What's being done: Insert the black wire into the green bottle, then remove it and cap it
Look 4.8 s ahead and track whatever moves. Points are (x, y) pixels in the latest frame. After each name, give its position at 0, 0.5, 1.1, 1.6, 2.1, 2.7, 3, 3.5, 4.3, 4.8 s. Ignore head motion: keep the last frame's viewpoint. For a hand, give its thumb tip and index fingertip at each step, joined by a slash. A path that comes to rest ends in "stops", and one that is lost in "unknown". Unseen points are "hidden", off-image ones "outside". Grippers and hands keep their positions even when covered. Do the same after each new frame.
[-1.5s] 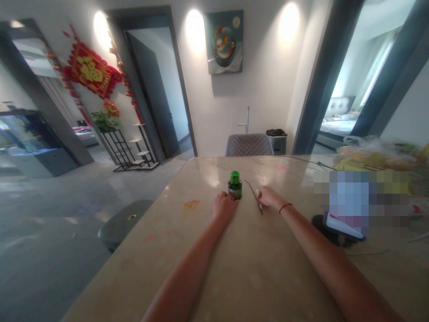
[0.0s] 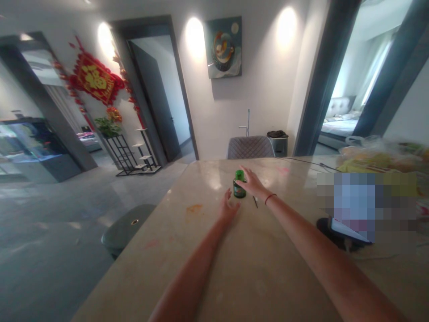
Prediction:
green glass bottle: (239, 189) (240, 201) stops
green bottle cap: (239, 174) (242, 185) (245, 189) (245, 190) (249, 186) (250, 190) (251, 190) (258, 178) (270, 185) (275, 193)
left hand: (239, 203)/(229, 189) (246, 206)/(233, 188) (249, 207)/(239, 192) stops
right hand: (237, 181)/(239, 169) (239, 189)/(238, 183) (237, 187)/(243, 186) (244, 193)/(235, 185) (245, 191)/(244, 177) (245, 196)/(244, 182) (247, 196)/(243, 185) (256, 184)/(252, 173) (266, 188)/(270, 186) (255, 184)/(257, 182)

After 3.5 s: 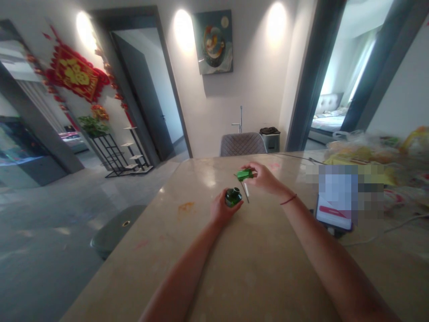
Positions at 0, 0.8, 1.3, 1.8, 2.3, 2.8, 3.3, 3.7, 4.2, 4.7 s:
green bottle cap: (244, 174) (259, 181) (262, 188) stops
thin black wire: (244, 189) (244, 189) (244, 189) (244, 189) (244, 189) (244, 189) (250, 199) (251, 198) (254, 206) (253, 206)
left hand: (242, 202)/(232, 191) (241, 202)/(232, 191) (241, 201)/(231, 191) (241, 203)/(231, 188) (228, 196)/(227, 194) stops
right hand: (246, 180)/(242, 170) (257, 184)/(260, 182) (246, 181)/(248, 179) (238, 197)/(236, 184) (239, 199)/(240, 193) (246, 192)/(247, 191) (256, 210)/(256, 205) (250, 201)/(249, 198) (256, 207)/(253, 205) (247, 202)/(251, 201)

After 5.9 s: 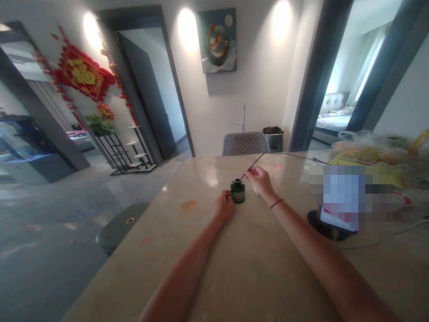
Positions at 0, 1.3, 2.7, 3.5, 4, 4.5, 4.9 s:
green glass bottle: (238, 192) (238, 192) (238, 192) (245, 193) (239, 186) (232, 177) (232, 176)
thin black wire: (252, 165) (248, 164) (248, 164) (248, 165) (240, 160) (229, 155) (229, 155)
short white stick: (255, 190) (256, 185) (245, 182) hidden hidden hidden hidden
right hand: (246, 172)/(246, 171) (259, 169)/(257, 167) (245, 181)/(244, 182) (239, 198)/(246, 185) (235, 192)/(245, 180) (231, 184)/(235, 177) (233, 184)/(237, 177)

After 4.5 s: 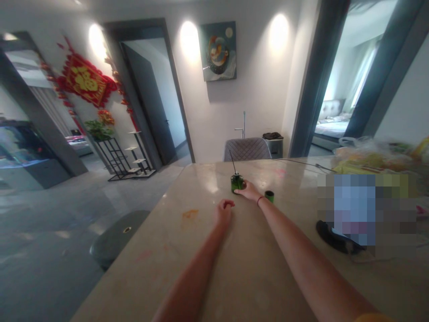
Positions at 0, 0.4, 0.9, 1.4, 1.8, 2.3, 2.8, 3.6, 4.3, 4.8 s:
thin black wire: (233, 162) (233, 162) (233, 163) (231, 164) (231, 163) (232, 164) (233, 165) (236, 166) (246, 165) (248, 163)
right hand: (235, 192)/(239, 184) (237, 192)/(241, 184) (236, 191)/(245, 180) stops

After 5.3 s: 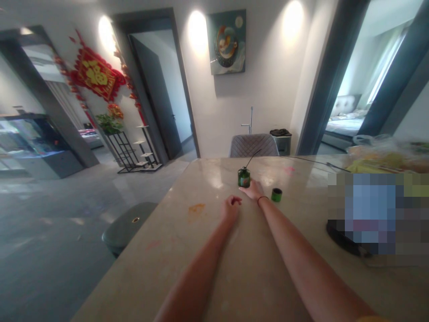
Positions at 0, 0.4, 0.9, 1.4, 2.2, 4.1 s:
green glass bottle: (244, 178) (240, 178) (240, 178) (239, 179) (246, 198) hidden
thin black wire: (252, 157) (248, 156) (248, 156) (248, 159) (272, 166) (267, 211)
left hand: (235, 203)/(241, 200) (235, 203)/(232, 186) (239, 201)/(236, 197) (234, 202)/(233, 194) (252, 208)/(243, 195) unknown
right hand: (241, 189)/(245, 182) (258, 199)/(253, 182) (256, 191)/(252, 186) (235, 178)/(240, 171) (275, 157)/(262, 163) (264, 167)/(264, 168)

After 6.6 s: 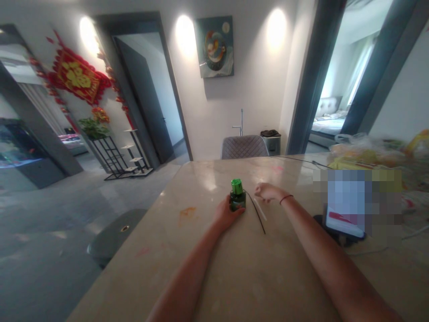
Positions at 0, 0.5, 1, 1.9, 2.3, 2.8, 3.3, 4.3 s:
green bottle cap: (237, 185) (240, 197) (239, 190) (239, 179) (237, 184) stops
right hand: (257, 192)/(256, 192) (246, 173)/(239, 173) (238, 249)/(236, 241) (233, 185)/(239, 180) (233, 190)/(234, 177) (233, 184)/(243, 168) (238, 179)/(247, 166) (238, 206)/(233, 193)

